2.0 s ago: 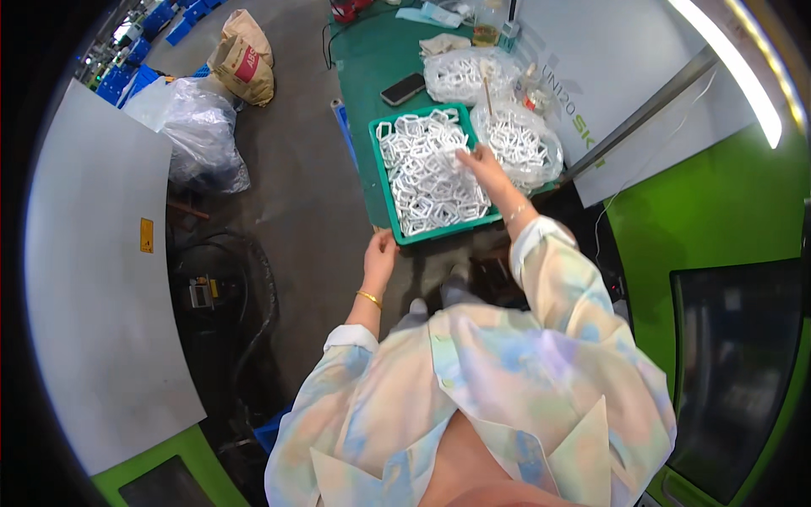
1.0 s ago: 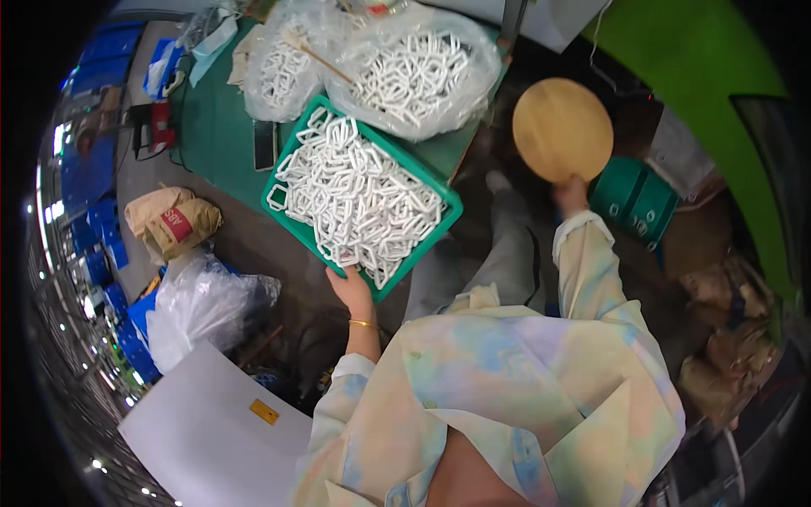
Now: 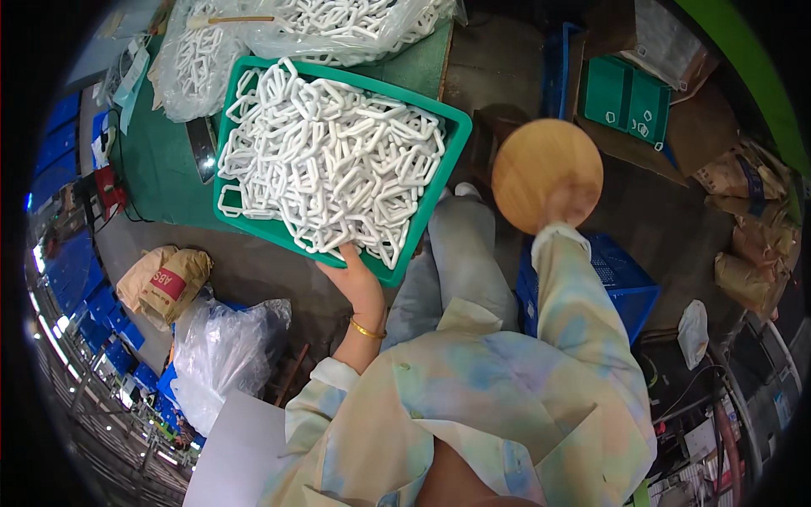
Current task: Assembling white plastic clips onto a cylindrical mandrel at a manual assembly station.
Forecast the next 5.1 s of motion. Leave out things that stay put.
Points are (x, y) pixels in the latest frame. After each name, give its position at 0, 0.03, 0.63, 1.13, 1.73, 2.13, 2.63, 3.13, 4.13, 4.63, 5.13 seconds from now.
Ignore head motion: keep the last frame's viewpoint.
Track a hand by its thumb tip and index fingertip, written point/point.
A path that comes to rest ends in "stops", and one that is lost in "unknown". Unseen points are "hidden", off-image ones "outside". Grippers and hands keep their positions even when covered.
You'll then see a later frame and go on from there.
green plastic tray of white clips: (336, 165) (337, 165) (326, 164) (341, 140) (336, 145) (336, 145) (336, 145) (336, 145) (327, 140) (328, 131) (332, 139)
round wooden stool: (547, 176) (547, 170) (544, 172) hidden hidden hidden hidden hidden hidden (512, 150) (512, 150)
left hand: (342, 240)/(324, 234) (344, 239)/(325, 233) (342, 238)/(326, 236) (365, 210)/(352, 220) (385, 249)/(394, 242) (461, 213)/(456, 211) (477, 242)/(478, 241) (486, 201)/(488, 213) (320, 219)/(303, 223) (344, 225)/(319, 232) (345, 224)/(324, 230)
right hand: (571, 186)/(588, 192) (569, 177)/(587, 183) (525, 179)/(552, 161) (575, 107)/(592, 100) (513, 49)/(509, 40) (500, 55)/(497, 50) (520, 75)/(512, 71) (526, 59)/(551, 66) outside outside outside

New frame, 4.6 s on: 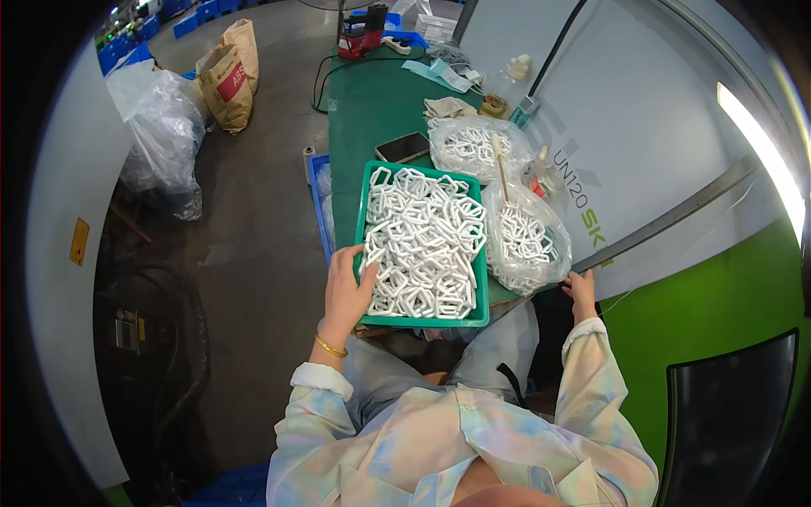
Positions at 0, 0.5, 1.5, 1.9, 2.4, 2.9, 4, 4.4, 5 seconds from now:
green plastic tray of white clips: (422, 245) (413, 248) (408, 248) (420, 247) (439, 246) stops
cream-wrapped mandrel with wooden handle: (501, 165) (501, 165) (498, 158) (521, 169) (526, 260) (535, 262) (537, 261) (523, 263) (513, 262)
bunch of white plastic clips: hidden hidden hidden hidden hidden hidden (464, 232) (424, 206) (417, 218)
left hand: (372, 267)/(360, 248) (367, 268)/(354, 251) (360, 270)/(348, 256) (379, 269)/(365, 244) (502, 307)/(501, 291) (504, 310)/(511, 286) (463, 242)/(460, 222) (432, 207)/(428, 199) (428, 224)/(414, 216)
right hand: (571, 272)/(587, 261) (574, 280)/(585, 266) (501, 182)/(508, 181) (531, 209)/(523, 201) (557, 289)/(551, 278) (561, 292)/(555, 282) (546, 317)/(536, 315) (535, 312)/(523, 305) (529, 312)/(516, 307)

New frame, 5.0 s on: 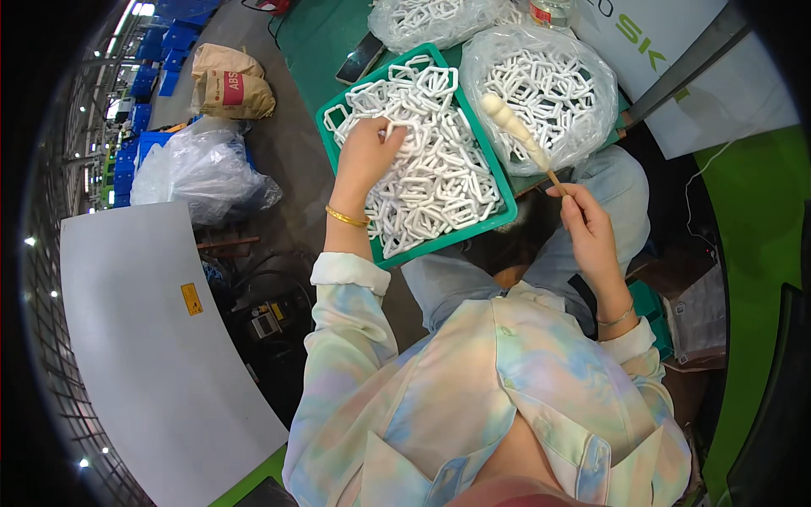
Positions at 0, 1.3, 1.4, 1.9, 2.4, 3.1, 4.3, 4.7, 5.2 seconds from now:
cream-wrapped mandrel with wooden handle: (520, 134) (473, 63) (480, 64) (518, 113) (476, 80) (574, 88) (635, 128) (640, 137) (616, 130)
bunch of white plastic clips: (389, 132) (479, 139) (497, 136) (463, 122) (492, 139) (510, 153) (508, 79) hidden hidden
left hand: (402, 133)/(388, 130) (470, 141)/(460, 123) (484, 138)/(475, 117) (476, 110)/(483, 109) (502, 127)/(521, 120) (503, 150)/(521, 129) (501, 71)/(493, 43) (377, 83)/(373, 57) (424, 80)/(428, 68)
right hand: (565, 198)/(549, 193) (484, 160)/(488, 140) (500, 158)/(505, 142) (561, 168)/(552, 165) (511, 161)/(515, 134) (558, 158)/(559, 148) (646, 188)/(632, 181) (648, 190)/(634, 186) unknown

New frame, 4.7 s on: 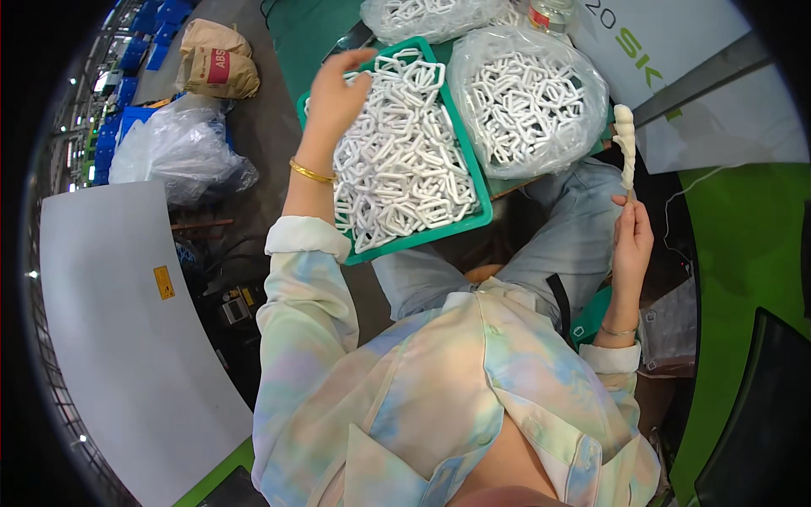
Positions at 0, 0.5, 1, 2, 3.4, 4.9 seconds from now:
cream-wrapped mandrel with wooden handle: (626, 150) (602, 141) (575, 132) (426, 129) (518, 79) (624, 135)
bunch of white plastic clips: hidden (420, 76) (414, 82) (425, 124) (468, 148) hidden
left hand: (363, 72)/(362, 46) (411, 72)/(417, 61) (413, 90)/(408, 78) (426, 123)/(428, 99) (463, 137)/(482, 111) (398, 64)/(406, 7)

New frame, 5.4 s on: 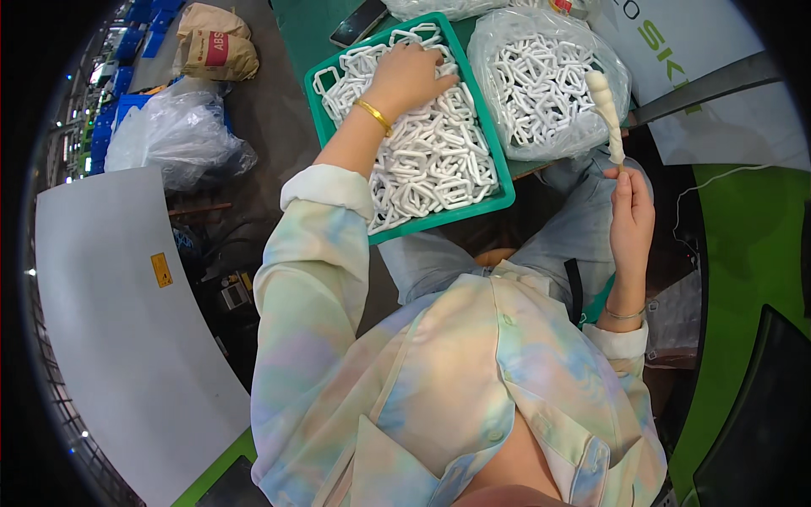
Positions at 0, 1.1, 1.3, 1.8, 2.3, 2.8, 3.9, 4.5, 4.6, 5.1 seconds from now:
cream-wrapped mandrel with wooden handle: (608, 117) (571, 112) (483, 101) (539, 69) (497, 150) (535, 76) (649, 101) (656, 126) (658, 130) (649, 127)
bunch of white plastic clips: (445, 70) (405, 64) (460, 98) (526, 125) (474, 103) (516, 132) (528, 43) hidden hidden hidden
left hand: (450, 81)/(438, 61) (401, 69)/(405, 48) (453, 92)/(461, 73) (524, 130)/(524, 111) (488, 88)/(503, 88) (522, 118)/(540, 109) (548, 49)/outside (534, 86)/(540, 70) (517, 69)/(517, 55) (554, 157)/(565, 136)
right hand: (623, 173)/(607, 174) (592, 168)/(577, 160) (533, 160)/(520, 156) (532, 149)/(539, 130) (544, 187)/(541, 183) (540, 147)/(545, 135) (632, 154)/(629, 146) (642, 169)/(638, 164) (645, 173)/(641, 167) (637, 171)/(631, 165)

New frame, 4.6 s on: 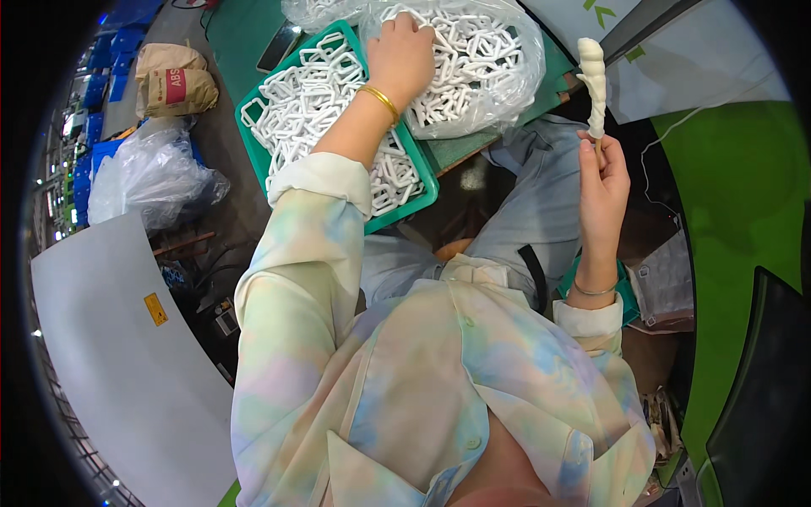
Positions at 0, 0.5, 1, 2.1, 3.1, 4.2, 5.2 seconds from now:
cream-wrapped mandrel with wooden handle: (594, 87) (583, 86) (571, 87) (526, 73) (378, 124) (409, 151) (475, 59)
bunch of white plastic clips: hidden hidden hidden (293, 106) (346, 132) (368, 113) (410, 138)
left hand: (432, 56)/(431, 41) (482, 140)/(492, 115) (319, 103)/(327, 87) (289, 114)/(288, 105) (343, 134)/(341, 114) (386, 101)/(395, 102) (416, 126)/(425, 100)
right hand: (585, 140)/(581, 134) (576, 139)/(569, 133) (568, 141)/(562, 135) (532, 133)/(526, 127) (426, 167)/(415, 165) (460, 181)/(454, 177) (452, 140)/(474, 116)

